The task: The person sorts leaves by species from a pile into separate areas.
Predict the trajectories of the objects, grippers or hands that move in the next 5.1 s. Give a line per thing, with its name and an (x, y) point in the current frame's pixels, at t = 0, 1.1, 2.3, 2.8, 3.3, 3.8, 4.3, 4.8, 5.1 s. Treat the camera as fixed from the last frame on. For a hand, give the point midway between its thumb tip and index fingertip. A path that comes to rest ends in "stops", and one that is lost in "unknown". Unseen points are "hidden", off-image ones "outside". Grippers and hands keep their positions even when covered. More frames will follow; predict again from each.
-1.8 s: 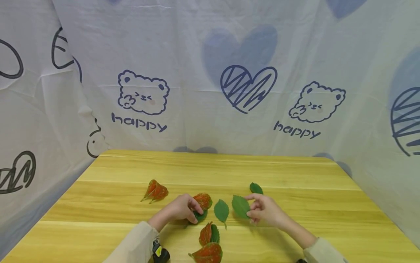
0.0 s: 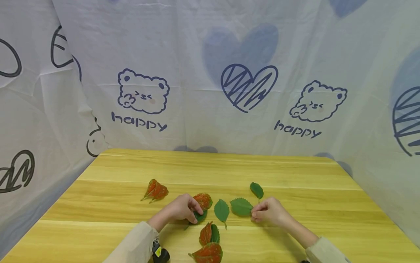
oval green leaf: (241, 207) (249, 199) (272, 187) (272, 190) stops
right hand: (248, 210) (254, 198) (272, 193) (270, 197) (269, 197) (268, 193) (259, 194) (243, 199) (234, 202)

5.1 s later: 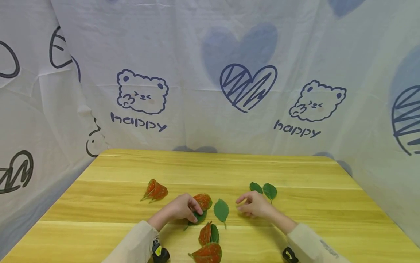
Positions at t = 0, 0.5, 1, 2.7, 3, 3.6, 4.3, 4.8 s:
red-orange leaf: (205, 235) (205, 235) (205, 235) (205, 235) (206, 238) (208, 240) (201, 210) (192, 204)
dark green veined leaf: (215, 234) (215, 234) (215, 234) (215, 234) (217, 232) (217, 224) stops
left hand: (199, 214) (199, 214) (199, 214) (209, 223) (207, 226) (199, 232) (199, 200) (191, 193)
right hand: (234, 202) (225, 205) (222, 208) stops

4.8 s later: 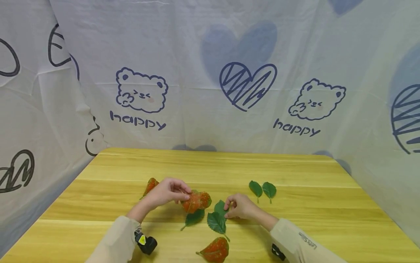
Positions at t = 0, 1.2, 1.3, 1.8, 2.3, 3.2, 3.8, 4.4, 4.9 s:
red-orange leaf: (192, 202) (171, 189) stops
left hand: (191, 192) (173, 179) (173, 180) (173, 181) (171, 179) (182, 181) (190, 192) (196, 209) (196, 215)

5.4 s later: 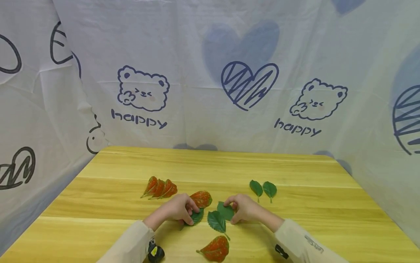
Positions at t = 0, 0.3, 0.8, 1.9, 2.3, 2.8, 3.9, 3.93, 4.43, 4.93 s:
smooth green leaf: (226, 211) (226, 211) (235, 200) (258, 187) (276, 185) (285, 190) stops
right hand: (225, 210) (227, 209) (236, 195) (258, 188) (273, 187) (283, 191) (279, 191) (278, 191) (267, 189) (251, 194)

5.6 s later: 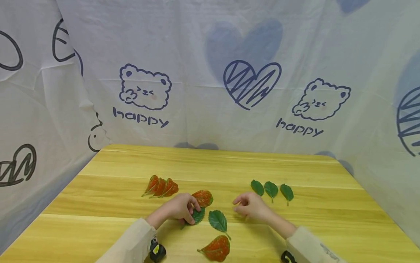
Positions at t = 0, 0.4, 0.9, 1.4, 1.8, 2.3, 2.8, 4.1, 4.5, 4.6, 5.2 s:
broad red-orange leaf: (217, 248) (217, 248) (217, 248) (217, 248) (217, 248) (217, 248) (217, 248) (217, 251) (216, 250) (215, 249) (211, 241)
left hand: (197, 213) (197, 213) (197, 213) (197, 212) (197, 212) (203, 210) (212, 214) (221, 238) (221, 239) (220, 238) (214, 230)
right hand: (231, 203) (222, 207) (218, 214) stops

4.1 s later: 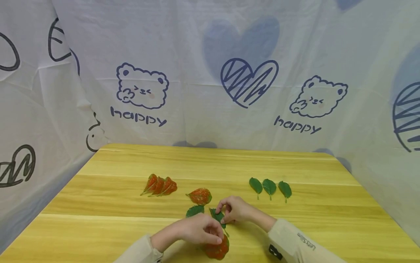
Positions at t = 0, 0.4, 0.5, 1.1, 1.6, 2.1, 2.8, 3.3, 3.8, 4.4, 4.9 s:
broad red-orange leaf: (216, 248) (214, 247) (214, 247) (210, 239) (203, 229) (190, 215) (169, 205) (158, 201) (145, 200) (137, 202) (137, 204)
left hand: (220, 235) (219, 237) (219, 236) (212, 228) (205, 220) (191, 207) (172, 197) (162, 194) (150, 193) (143, 195) (141, 195)

